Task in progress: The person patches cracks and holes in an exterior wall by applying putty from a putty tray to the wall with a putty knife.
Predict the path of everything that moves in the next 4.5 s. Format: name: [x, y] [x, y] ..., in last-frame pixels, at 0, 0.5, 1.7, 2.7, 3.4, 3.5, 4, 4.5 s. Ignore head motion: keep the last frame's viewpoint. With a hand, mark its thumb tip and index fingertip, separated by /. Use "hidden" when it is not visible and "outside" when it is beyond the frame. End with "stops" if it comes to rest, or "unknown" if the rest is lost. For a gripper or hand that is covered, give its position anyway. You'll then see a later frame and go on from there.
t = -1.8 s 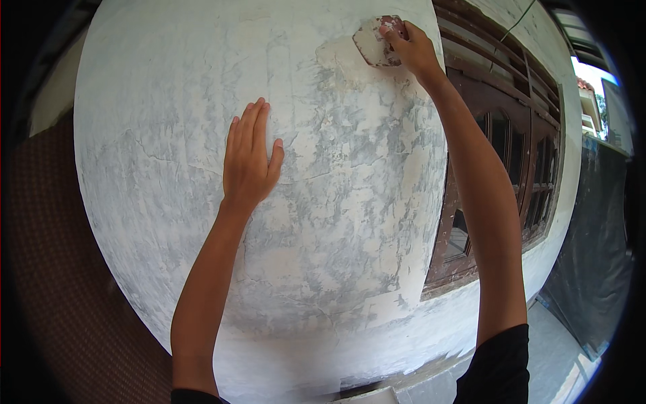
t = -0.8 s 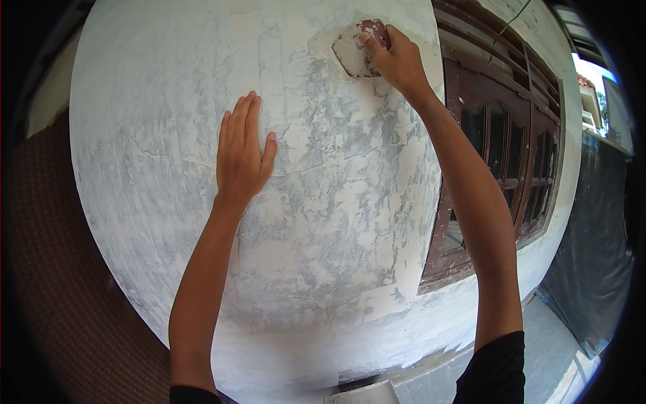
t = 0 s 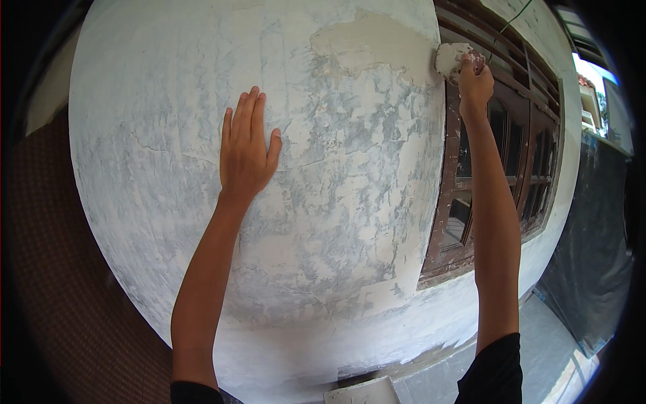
putty-covered red putty knife: [457, 61] [460, 59] [369, 37] [425, 52] [360, 67] [416, 69] [365, 41] [351, 56]
right hand: [458, 51]/[459, 61] [458, 47]/[462, 57] [378, 25]/[386, 31] [434, 47]/[434, 54] [372, 54]/[384, 61] [423, 59]/[427, 67] [373, 27]/[385, 35] [362, 42]/[373, 48]

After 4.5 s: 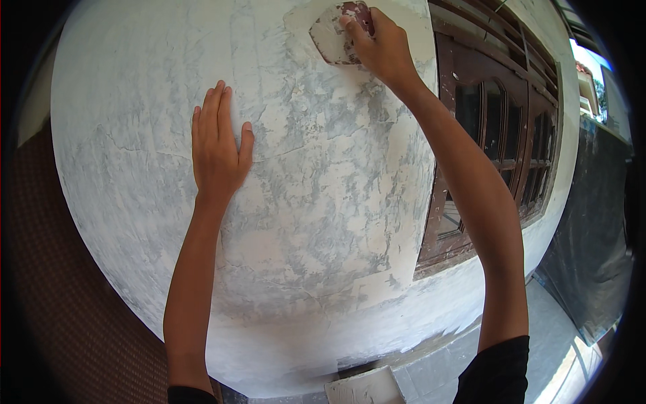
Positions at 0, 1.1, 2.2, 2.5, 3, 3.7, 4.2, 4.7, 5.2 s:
putty-covered red putty knife: [339, 34] [326, 39] [414, 216] [403, 284] [385, 382] outside outside outside [377, 392]
right hand: [350, 18]/[363, 25] [333, 24]/[355, 30] [430, 206]/[421, 199] [416, 276]/[408, 271] [386, 379]/[389, 378] outside outside outside/[371, 403] [379, 384]/[372, 386]

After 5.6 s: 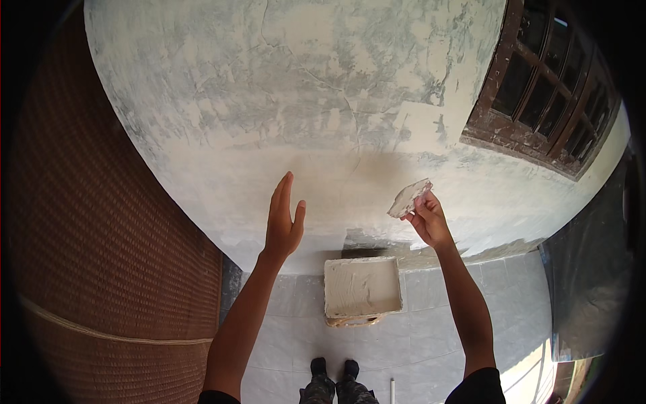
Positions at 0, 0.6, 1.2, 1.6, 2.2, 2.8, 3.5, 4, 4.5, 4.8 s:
putty-covered red putty knife: [411, 199] outside hidden outside outside hidden hidden hidden hidden hidden
left hand: [302, 202]/[292, 174] [298, 5]/outside outside outside outside outside outside outside outside outside
right hand: [420, 199]/[412, 191] [476, 3]/outside unknown

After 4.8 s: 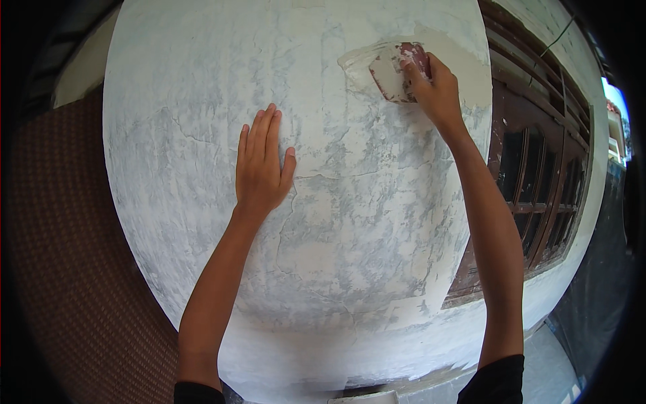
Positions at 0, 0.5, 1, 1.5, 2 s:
putty-covered red putty knife: [399, 72] [383, 62] [374, 46] [380, 54] [387, 64]
right hand: [413, 60]/[423, 63] [398, 47]/[408, 48] [386, 32]/[397, 34] [399, 39]/[408, 40] [402, 49]/[409, 54]

